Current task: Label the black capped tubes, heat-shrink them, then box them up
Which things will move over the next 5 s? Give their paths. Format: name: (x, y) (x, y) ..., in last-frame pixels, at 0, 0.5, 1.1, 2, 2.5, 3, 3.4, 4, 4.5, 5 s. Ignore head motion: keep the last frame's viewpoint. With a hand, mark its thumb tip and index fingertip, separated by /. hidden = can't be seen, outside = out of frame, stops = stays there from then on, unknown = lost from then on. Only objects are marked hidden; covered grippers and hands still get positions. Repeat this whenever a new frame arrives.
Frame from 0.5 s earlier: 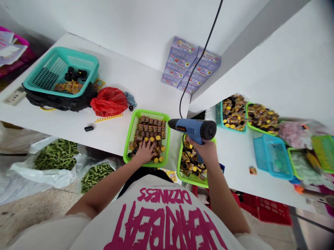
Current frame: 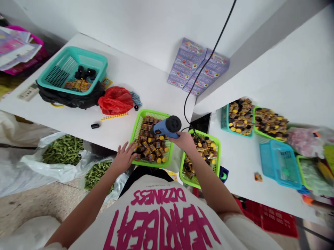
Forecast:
blue heat gun: (168, 127) (188, 135) (209, 133) (182, 139) (183, 124) (163, 120) (176, 130) (200, 126) (169, 121) (182, 128)
left hand: (135, 154)/(137, 144) (136, 138)/(138, 130) (164, 151)/(166, 145) (149, 125)/(149, 120) (142, 143)/(144, 142) (118, 143)/(122, 140) (123, 124)/(126, 121) (161, 143)/(161, 141) (139, 147)/(142, 140) (133, 129)/(132, 121)
right hand: (169, 138)/(174, 140) (189, 146)/(194, 147) (203, 144)/(207, 149) (185, 151)/(189, 154) (181, 135)/(185, 139) (164, 131)/(168, 133) (177, 140)/(181, 143) (195, 137)/(199, 142) (170, 132)/(174, 135) (182, 139)/(186, 141)

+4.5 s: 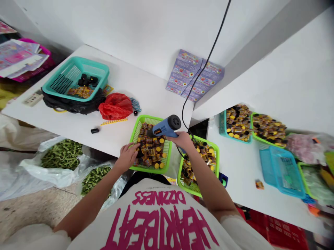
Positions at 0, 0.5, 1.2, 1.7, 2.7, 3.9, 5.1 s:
blue heat gun: (166, 127) (179, 134) (190, 136) (182, 135) (158, 121) (196, 125) (184, 135)
left hand: (137, 152)/(140, 145) (131, 134)/(130, 126) (159, 158)/(161, 153) (147, 124)/(149, 119) (125, 153)/(125, 144) (167, 141)/(166, 136) (136, 133)/(135, 126)
right hand: (168, 138)/(171, 140) (179, 145)/(183, 147) (188, 146)/(192, 150) (185, 145)/(188, 146) (160, 131)/(163, 132) (192, 135)/(197, 141) (185, 145)/(189, 146)

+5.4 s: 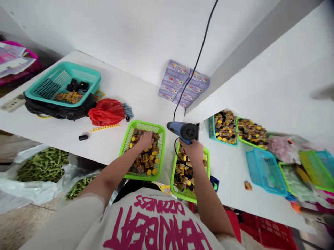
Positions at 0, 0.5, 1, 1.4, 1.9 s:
blue heat gun: (183, 131) (174, 135) (171, 147) (176, 148) (171, 146)
green basket of labelled tubes: (142, 150) (142, 150) (142, 150) (136, 150) (134, 152)
left hand: (154, 139)/(153, 134) (140, 155)/(143, 147) (133, 169)/(135, 169) (124, 169)/(121, 167) (122, 169)/(120, 168)
right hand: (180, 140)/(184, 143) (175, 144)/(178, 146) (174, 158)/(178, 159) (177, 161)/(181, 158) (172, 160)/(175, 159)

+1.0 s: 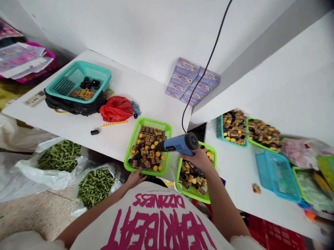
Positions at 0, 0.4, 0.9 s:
green basket of labelled tubes: (149, 147) (144, 146) (142, 148)
left hand: (141, 164)/(142, 164) (132, 164)/(130, 162) (130, 163)/(129, 162)

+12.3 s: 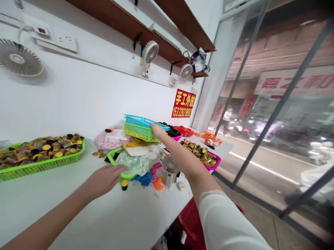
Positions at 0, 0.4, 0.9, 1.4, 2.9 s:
empty light blue baskets: (144, 122) (144, 120) (145, 118) (139, 122) (142, 128)
empty lime green baskets: (140, 132) (141, 131) (142, 130) (133, 132) (138, 138)
stack of flat yellow and white boxes: (138, 146) (139, 144) (145, 142) (111, 142) (22, 231)
small yellow label sleeves: outside outside outside outside (133, 207)
left hand: (116, 174)/(125, 167) (144, 155)/(151, 146) (141, 149)/(142, 145) (78, 141)/(93, 139) outside

